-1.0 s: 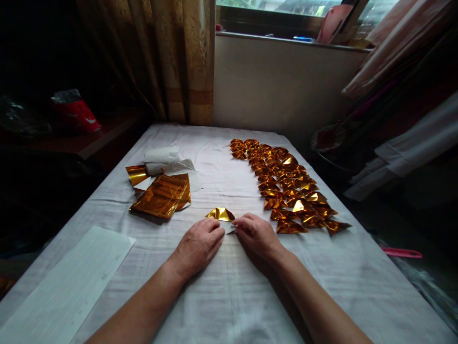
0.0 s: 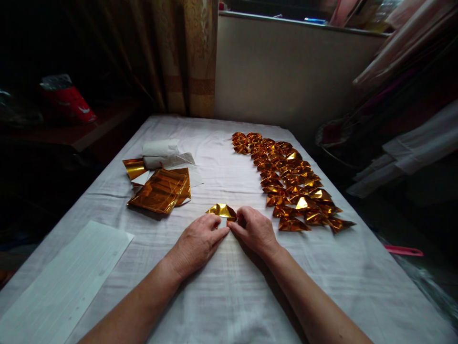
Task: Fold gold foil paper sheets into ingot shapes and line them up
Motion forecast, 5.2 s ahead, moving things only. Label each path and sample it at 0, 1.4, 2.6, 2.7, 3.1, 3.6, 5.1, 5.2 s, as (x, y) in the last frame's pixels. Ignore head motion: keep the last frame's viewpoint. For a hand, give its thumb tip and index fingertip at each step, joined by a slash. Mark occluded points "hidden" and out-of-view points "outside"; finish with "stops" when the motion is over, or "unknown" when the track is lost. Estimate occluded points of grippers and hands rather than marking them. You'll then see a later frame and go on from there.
left hand: (224, 236)/(231, 233) (210, 222)/(214, 216) (209, 211)/(208, 212) (207, 210)/(209, 209) (208, 211)/(215, 209) (207, 215)/(215, 211) (212, 213)/(206, 216) (211, 214)/(205, 211)
right hand: (232, 221)/(237, 221) (222, 228)/(224, 217) (227, 209)/(228, 212) (227, 208)/(228, 209) (229, 205)/(228, 206) (219, 224)/(219, 204) (230, 210)/(232, 211) (229, 211)/(231, 202)

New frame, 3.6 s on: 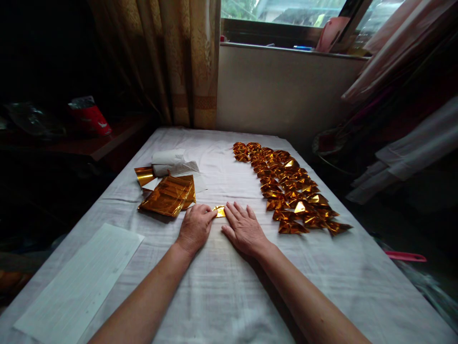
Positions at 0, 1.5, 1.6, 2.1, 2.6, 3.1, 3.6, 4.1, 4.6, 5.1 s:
gold foil paper ingot: (220, 211) (224, 219) (223, 219) (222, 220) (222, 220) (223, 218) (224, 214) (221, 197) (224, 195) (223, 191)
left hand: (212, 218)/(219, 215) (216, 217)/(211, 219) (215, 217)/(210, 215) (213, 217)/(212, 217) (217, 237)/(222, 220) (216, 220)/(215, 214) (217, 216)/(214, 217) (216, 196)/(217, 198) (218, 197)/(218, 194) (214, 190)/(215, 192)
right hand: (223, 226)/(223, 208) (233, 214)/(235, 214) (232, 215)/(234, 206) (227, 231)/(228, 214) (227, 232)/(228, 214) (229, 223)/(229, 221) (233, 215)/(233, 217) (228, 198)/(229, 201) (230, 196)/(226, 193) (229, 185)/(225, 186)

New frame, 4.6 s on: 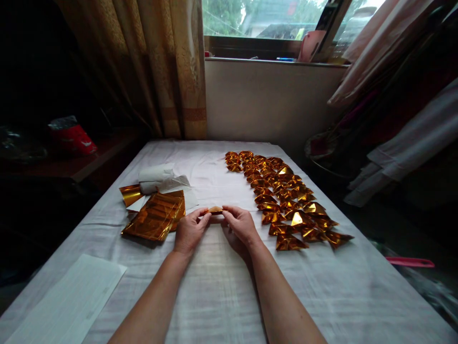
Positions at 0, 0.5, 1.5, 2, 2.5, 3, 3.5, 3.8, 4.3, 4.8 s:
gold foil paper ingot: (216, 211) (215, 208) (213, 208) (211, 208) (212, 207) (213, 207) (229, 184) (237, 175) stops
left hand: (210, 214)/(211, 210) (206, 206)/(208, 208) stops
right hand: (223, 212)/(219, 209) (221, 200)/(217, 201) (222, 202)/(220, 211) (220, 202)/(219, 213) (220, 203)/(220, 209) (222, 205)/(221, 208) (236, 181)/(236, 183) (245, 172)/(246, 173) (245, 171)/(245, 172) (239, 172)/(239, 170)

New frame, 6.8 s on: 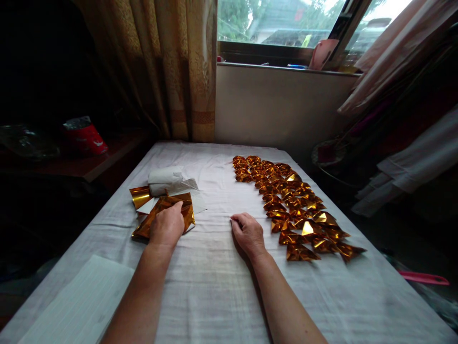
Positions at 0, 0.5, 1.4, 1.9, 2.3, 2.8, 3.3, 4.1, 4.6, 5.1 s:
white-backed gold foil sheet: (169, 214) (204, 217) (223, 215) (222, 219) (226, 225) (222, 228) (223, 226) (221, 225) (222, 227) (221, 230)
left hand: (176, 212)/(180, 204) (198, 215)/(211, 207) (219, 226)/(218, 230) (221, 234)/(225, 220) (223, 226)/(225, 224) (221, 230)/(220, 214) (218, 228)/(216, 209) (217, 216)/(214, 217) (221, 220)/(215, 220) (215, 223)/(214, 217)
right hand: (234, 221)/(230, 220) (218, 224)/(214, 213) (238, 230)/(232, 218) (239, 227)/(231, 219) (237, 220)/(234, 218) (227, 223)/(228, 216) (230, 225)/(230, 222) (231, 221)/(230, 208) (231, 221)/(230, 209) (230, 222)/(227, 211)

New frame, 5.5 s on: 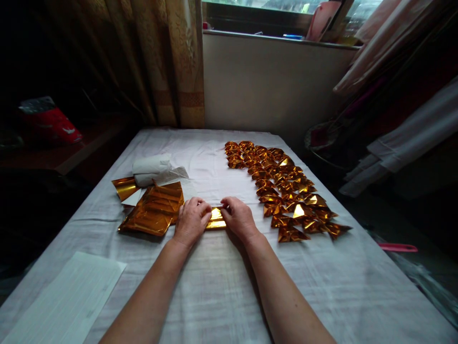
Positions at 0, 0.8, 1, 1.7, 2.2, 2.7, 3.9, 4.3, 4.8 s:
white-backed gold foil sheet: (215, 219) (214, 219) (215, 219) (215, 219) (216, 220) (220, 221) (218, 235) stops
left hand: (209, 214)/(210, 212) (211, 227)/(210, 215) (209, 227)/(211, 216) (205, 230)/(210, 215) (202, 234)/(209, 216) (217, 230)/(212, 233) (203, 241)/(210, 233) (213, 271)/(217, 251) (215, 277)/(218, 254)
right hand: (224, 209)/(219, 205) (220, 224)/(221, 213) (232, 222)/(230, 211) (223, 248)/(220, 226) (225, 244)/(223, 226) (239, 236)/(232, 226) (217, 247)/(216, 248) (224, 269)/(216, 255) (236, 258)/(231, 246)

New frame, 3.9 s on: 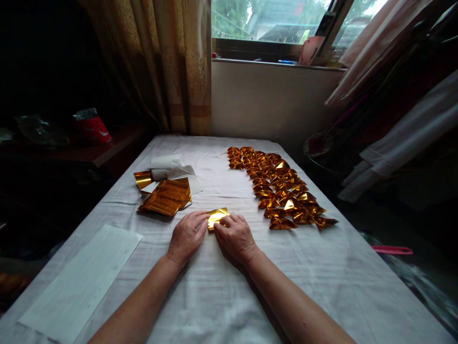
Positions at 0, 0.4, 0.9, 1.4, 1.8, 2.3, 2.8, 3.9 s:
left hand: (206, 221)/(211, 217) (212, 248)/(217, 233) (214, 251)/(217, 234) (213, 227)/(212, 228) (213, 225)/(213, 227) (216, 225)/(215, 223) (216, 226)/(216, 221) (209, 216)/(208, 217)
right hand: (216, 228)/(216, 230) (221, 244)/(215, 234) (232, 238)/(228, 229) (223, 229)/(219, 226) (224, 227)/(221, 223) (223, 221)/(222, 220) (222, 220)/(220, 220) (227, 215)/(229, 220)

